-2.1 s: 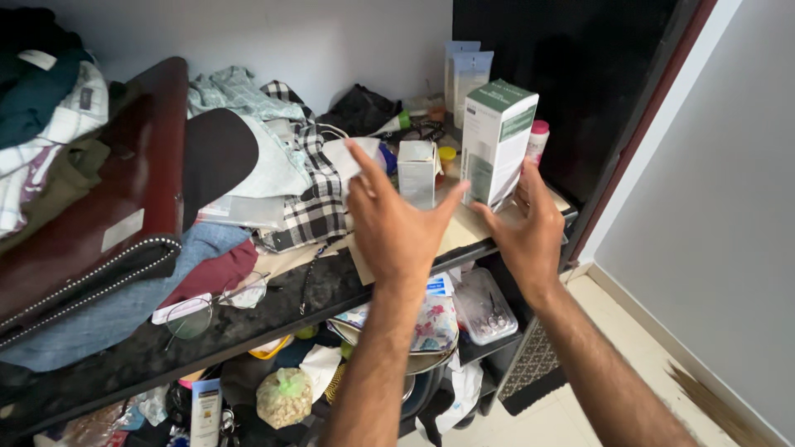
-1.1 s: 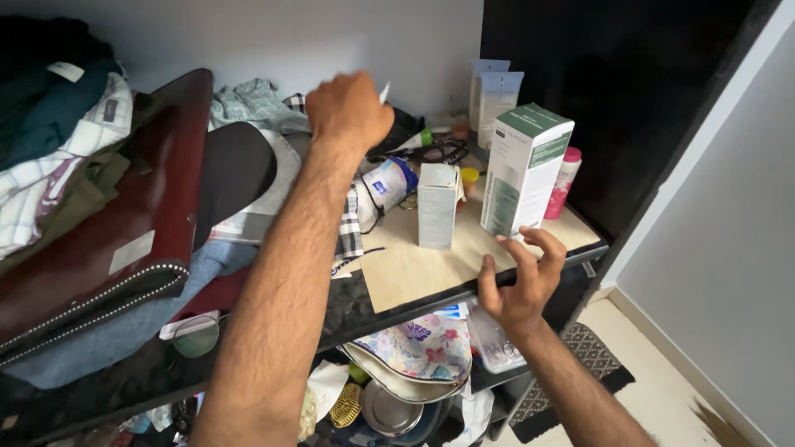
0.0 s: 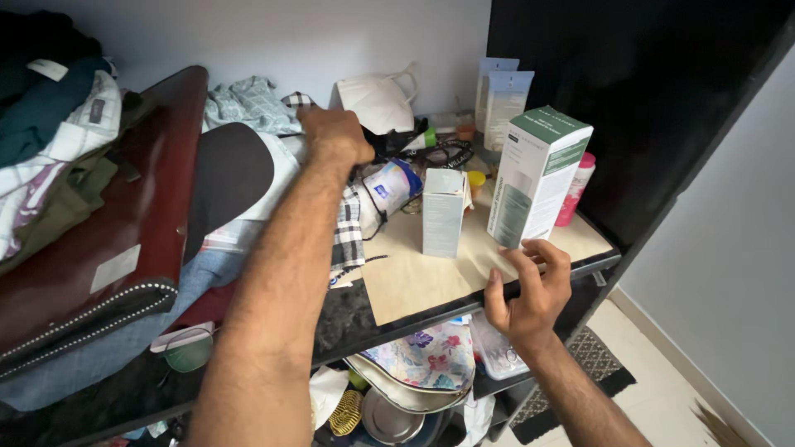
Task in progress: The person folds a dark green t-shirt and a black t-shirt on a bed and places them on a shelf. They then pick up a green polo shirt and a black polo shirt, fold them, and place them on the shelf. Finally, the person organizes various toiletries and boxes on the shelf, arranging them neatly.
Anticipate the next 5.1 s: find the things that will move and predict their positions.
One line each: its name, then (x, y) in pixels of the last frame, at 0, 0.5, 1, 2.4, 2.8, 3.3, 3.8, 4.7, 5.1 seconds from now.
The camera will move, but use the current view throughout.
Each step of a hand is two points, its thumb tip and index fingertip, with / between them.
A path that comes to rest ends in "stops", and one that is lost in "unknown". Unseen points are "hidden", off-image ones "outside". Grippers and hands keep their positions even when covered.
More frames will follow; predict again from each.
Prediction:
black spray bottle: hidden (366, 112) (375, 69) outside outside outside hidden hidden hidden
left hand: (364, 156)/(340, 138) (361, 69)/(335, 59) outside outside outside outside outside (679, 354)/(681, 302) (479, 212)/(479, 195)
right hand: (497, 268)/(507, 249) (500, 268)/(510, 247) (500, 264)/(518, 243) outside outside outside outside (678, 332)/(668, 315) (535, 270)/(536, 245)

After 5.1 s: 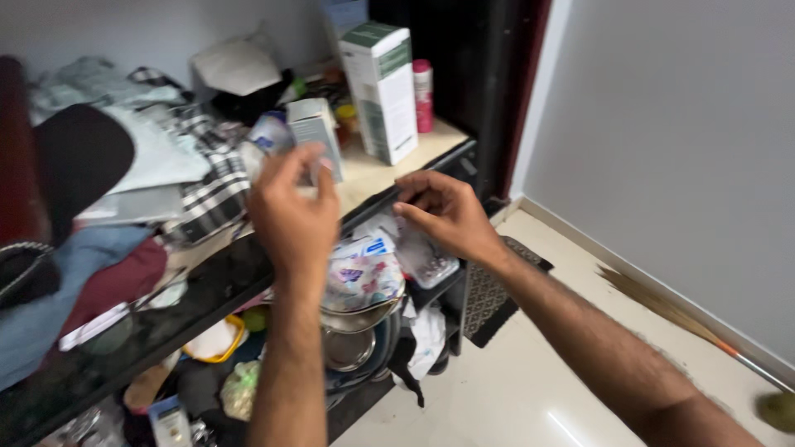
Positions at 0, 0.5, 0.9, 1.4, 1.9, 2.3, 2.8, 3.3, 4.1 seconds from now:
white bottle with blue cap: (267, 137) (278, 133) (262, 27) outside (321, 7) (315, 46) (292, 44) stops
small white carton with yellow label: (316, 137) (316, 137) (321, 105) (322, 96) (318, 88) (322, 95) (313, 110) (231, 122) (206, 131)
left hand: (325, 167)/(320, 151) (296, 151)/(263, 125) (282, 56)/(257, 26) outside (315, 28)/outside (310, 55)/(312, 15) (253, 28)/outside (192, 125)/(199, 81) (218, 131)/(188, 91)
right hand: (400, 208)/(398, 185) (316, 167)/(321, 123) (314, 157)/(329, 100) (320, 163)/(344, 84) (318, 163)/(340, 83) (319, 164)/(343, 86) (318, 157)/(358, 83) (235, 151)/(240, 67) (288, 141)/(268, 95)

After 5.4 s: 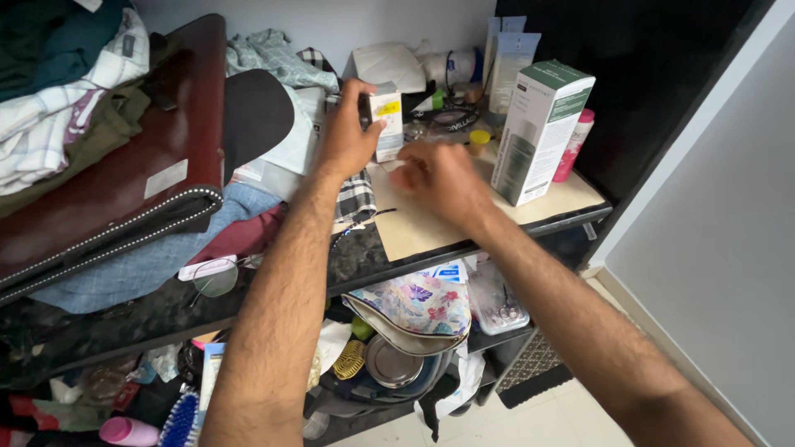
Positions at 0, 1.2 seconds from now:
round orange pad: (405, 178) (386, 174)
left hand: (385, 121)/(371, 87) (383, 128)/(360, 68)
right hand: (410, 167)/(402, 156) (500, 180)/(582, 131)

